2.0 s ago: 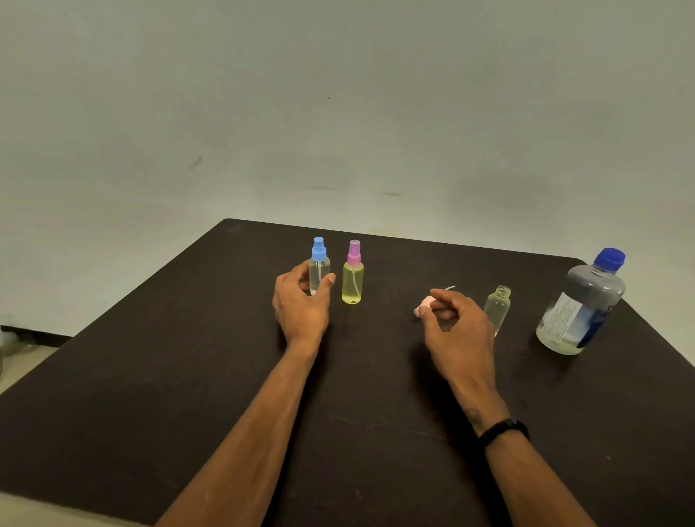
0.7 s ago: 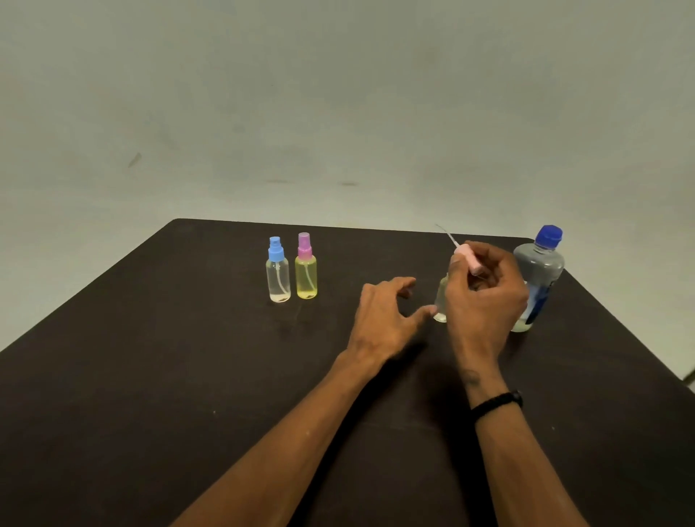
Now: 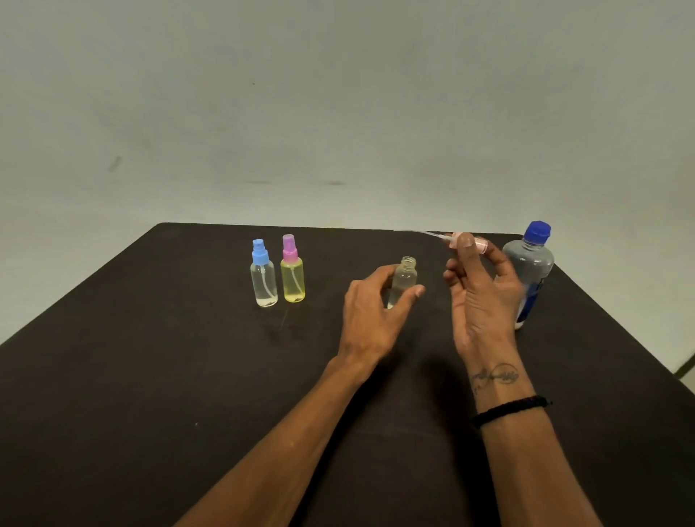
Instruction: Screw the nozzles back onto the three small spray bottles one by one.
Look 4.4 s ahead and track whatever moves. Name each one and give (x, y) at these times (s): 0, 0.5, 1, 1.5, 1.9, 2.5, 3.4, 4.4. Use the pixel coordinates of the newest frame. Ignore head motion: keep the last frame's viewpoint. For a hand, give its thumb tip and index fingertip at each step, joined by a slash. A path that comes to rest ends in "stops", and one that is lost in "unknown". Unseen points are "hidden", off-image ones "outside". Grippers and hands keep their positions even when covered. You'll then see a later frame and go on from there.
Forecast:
light pink spray nozzle: (468, 242) (444, 245) (417, 245) (405, 254) (400, 259) (405, 260) (410, 264) (409, 264)
small clear bottle for the light pink nozzle: (403, 283) (360, 285) (373, 290) (376, 292) (376, 293) (381, 294) (390, 297) (388, 299)
left hand: (420, 285)/(405, 267) (382, 287)/(368, 263) (394, 298)/(375, 268) (397, 296)/(378, 270) (396, 296)/(379, 270) (401, 297)/(384, 274) (406, 302)/(390, 277) (405, 301)/(390, 277)
right hand: (463, 240)/(473, 237) (442, 241)/(453, 238) (413, 248)/(427, 228) (405, 261)/(409, 249) (398, 265)/(403, 254) (419, 257)/(412, 248) (420, 265)/(412, 250) (410, 271)/(408, 259)

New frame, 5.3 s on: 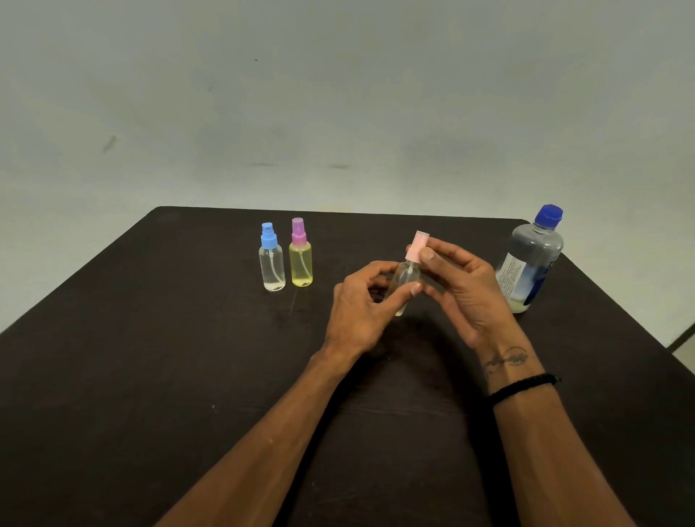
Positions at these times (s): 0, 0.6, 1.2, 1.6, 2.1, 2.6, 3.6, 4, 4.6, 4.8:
light pink spray nozzle: (417, 247) (418, 248) (420, 249) (425, 246) (424, 248) (421, 249) (416, 243) (414, 249) (343, 241) (305, 240)
small clear bottle for the light pink nozzle: (404, 281) (404, 283) (406, 283) (409, 283) (409, 285) (408, 284) (408, 287) (398, 286) (332, 278) (299, 276)
left hand: (417, 284)/(402, 261) (418, 285)/(403, 263) (420, 283)/(407, 261) (423, 285)/(409, 262) (423, 285)/(409, 265) (421, 283)/(407, 263) (410, 275)/(419, 276) (412, 282)/(406, 265) (347, 268)/(329, 254) (315, 267)/(293, 253)
right hand: (426, 257)/(421, 244) (426, 256)/(421, 242) (425, 257)/(420, 242) (423, 255)/(424, 240) (420, 257)/(421, 248) (427, 256)/(419, 244) (423, 255)/(410, 241) (411, 260)/(410, 245) (359, 264)/(372, 236) (362, 271)/(372, 250)

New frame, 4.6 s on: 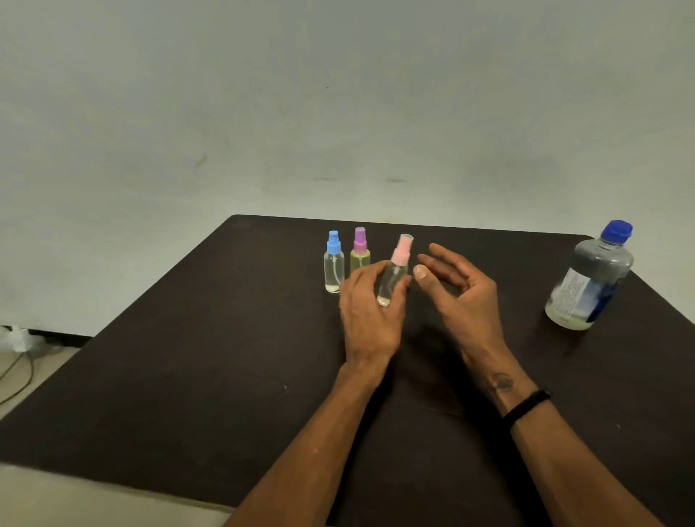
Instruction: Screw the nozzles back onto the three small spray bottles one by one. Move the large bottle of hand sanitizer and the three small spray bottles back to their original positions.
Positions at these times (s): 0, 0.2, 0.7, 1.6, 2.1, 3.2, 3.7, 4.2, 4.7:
light pink spray nozzle: (403, 250) (367, 248) (356, 257) stops
small clear bottle for the light pink nozzle: (391, 284) (360, 281) (355, 287) stops
large hand sanitizer bottle with blue cap: (589, 279) (589, 279) (589, 279) (596, 278) (604, 232) (565, 204) (557, 210) stops
left hand: (406, 275)/(389, 262) (375, 273)/(355, 260) (366, 285)/(337, 261) (565, 274)/(561, 258) (577, 228)/(580, 222) (560, 215)/(547, 206) (464, 270)/(462, 268) (326, 285)/(306, 254) (342, 277)/(331, 257)
right hand: (418, 272)/(430, 247) (420, 278)/(430, 259) (430, 280)/(438, 263) (567, 288)/(618, 248) (585, 236)/(618, 220) (551, 221)/(586, 206) (468, 259)/(476, 246) (340, 291)/(360, 263) (340, 286)/(354, 265)

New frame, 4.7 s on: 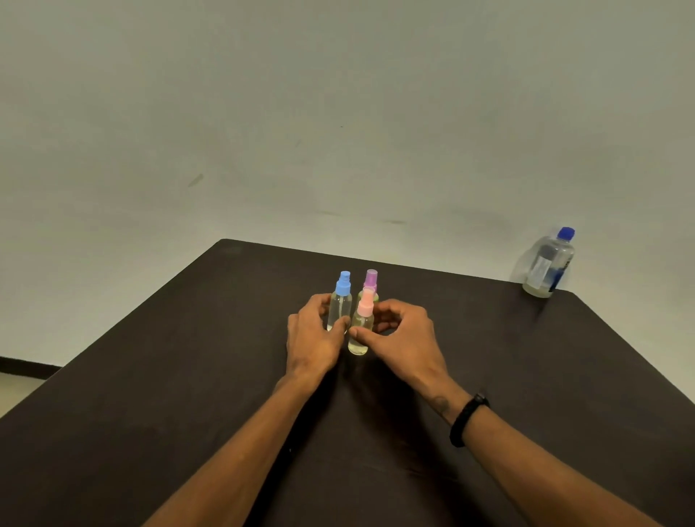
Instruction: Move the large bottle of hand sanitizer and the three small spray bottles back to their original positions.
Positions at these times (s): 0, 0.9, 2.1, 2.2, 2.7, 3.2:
small spray bottle with blue nozzle: (340, 305) (256, 244) (281, 229) stops
light pink spray nozzle: (366, 302) (295, 233) (295, 217) stops
small clear bottle for the light pink nozzle: (361, 334) (291, 258) (294, 236) stops
yellow spray bottle with purple nozzle: (371, 290) (371, 290) (371, 290) (371, 290) (371, 290) (354, 282)
left hand: (349, 318)/(337, 296) (265, 254)/(253, 241) (286, 245)/(269, 231) (281, 253)/(272, 241) (331, 310)/(335, 298) (305, 285)/(312, 271)
right hand: (351, 329)/(364, 307) (284, 252)/(290, 246) (294, 244)/(312, 229) (290, 249)/(305, 231) (359, 323)/(379, 324) (344, 293)/(360, 280)

